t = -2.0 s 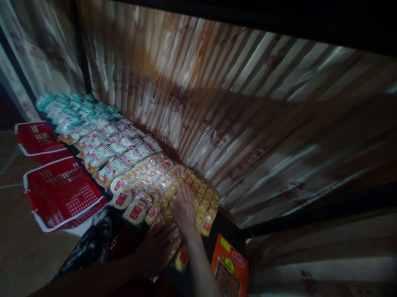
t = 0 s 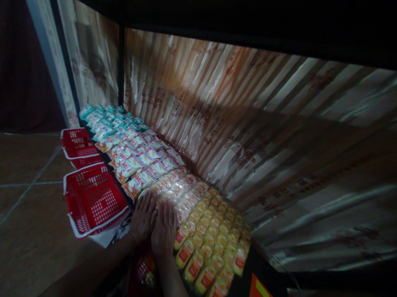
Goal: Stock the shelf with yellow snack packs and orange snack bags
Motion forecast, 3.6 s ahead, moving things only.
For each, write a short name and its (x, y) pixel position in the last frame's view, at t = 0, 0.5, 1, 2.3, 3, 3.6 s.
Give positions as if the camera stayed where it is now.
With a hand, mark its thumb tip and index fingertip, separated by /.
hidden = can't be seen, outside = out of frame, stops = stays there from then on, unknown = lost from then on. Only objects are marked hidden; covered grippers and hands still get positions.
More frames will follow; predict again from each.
left hand: (155, 212)/(157, 197) (155, 211)/(159, 197) (153, 213)/(157, 200) (193, 266)/(201, 251) (195, 279)/(203, 260) outside
right hand: (157, 218)/(160, 204) (157, 217)/(160, 204) (157, 217)/(160, 204) (213, 275)/(223, 261) (216, 280)/(225, 263) outside/(230, 278)

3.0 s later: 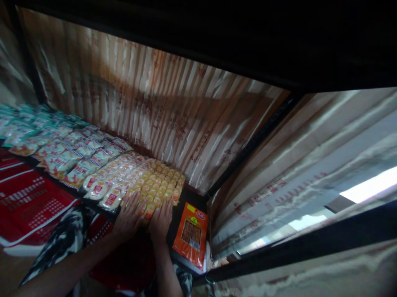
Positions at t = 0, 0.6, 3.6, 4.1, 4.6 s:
left hand: (142, 216)/(146, 201) (154, 238)/(163, 222) unknown
right hand: (158, 211)/(165, 200) (161, 218)/(168, 206) unknown

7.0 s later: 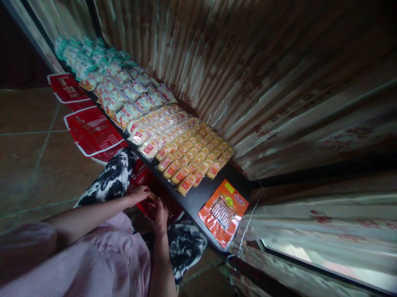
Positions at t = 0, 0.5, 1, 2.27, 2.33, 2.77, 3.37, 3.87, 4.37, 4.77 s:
yellow snack pack: (153, 196) (152, 198) (152, 198) (147, 195) (147, 194) (149, 197) (148, 202) (157, 200) (164, 203) (175, 205)
left hand: (150, 194)/(152, 193) (149, 193)/(152, 190) (148, 194)/(151, 189) (145, 194)/(149, 187) (145, 194)/(149, 186) (146, 194)/(150, 188) (153, 196)/(152, 196) (154, 199)/(159, 192) (159, 201)/(166, 194) (169, 202)/(176, 198)
right hand: (160, 197)/(155, 197) (158, 197)/(157, 194) (152, 202)/(154, 197) (145, 207)/(144, 204) (145, 207)/(144, 205) (146, 207)/(150, 198) (144, 209)/(151, 202) (153, 212)/(155, 205) (163, 215)/(167, 206) (172, 215)/(176, 206)

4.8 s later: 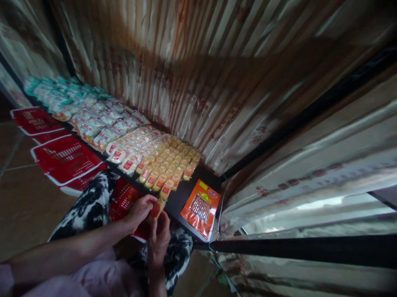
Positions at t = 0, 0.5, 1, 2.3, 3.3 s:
yellow snack pack: (158, 209) (178, 198) (183, 191) (189, 178) (188, 177)
left hand: (152, 206)/(158, 202) (171, 204)/(176, 200) (177, 202)/(182, 196) (188, 193)/(191, 184) (187, 191)/(190, 183)
right hand: (156, 219)/(159, 211) (178, 208)/(179, 203) unknown

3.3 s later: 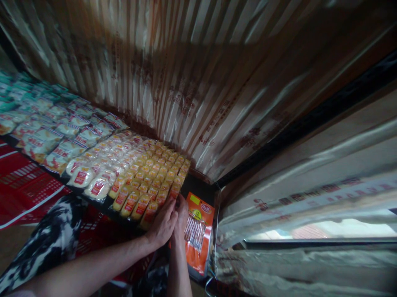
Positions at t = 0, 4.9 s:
left hand: (174, 213)/(177, 200) (120, 238)/(119, 241)
right hand: (177, 205)/(178, 194) (120, 245)/(121, 240)

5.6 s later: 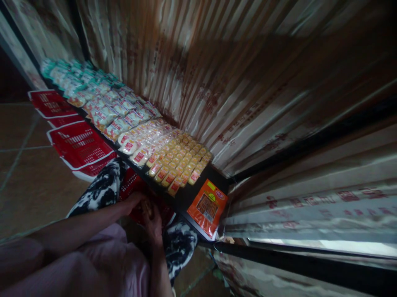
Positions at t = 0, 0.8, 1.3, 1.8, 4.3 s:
yellow snack pack: (148, 208) (150, 210) (154, 210) (152, 209) (164, 209)
left hand: (147, 198)/(146, 201) (149, 205)/(151, 206) (151, 210)/(152, 209) (149, 207)/(150, 212) (160, 212)/(163, 211)
right hand: (146, 211)/(150, 201) (158, 211)/(159, 204) (161, 208)/(159, 204) (157, 212)/(160, 204) (167, 216)/(169, 208)

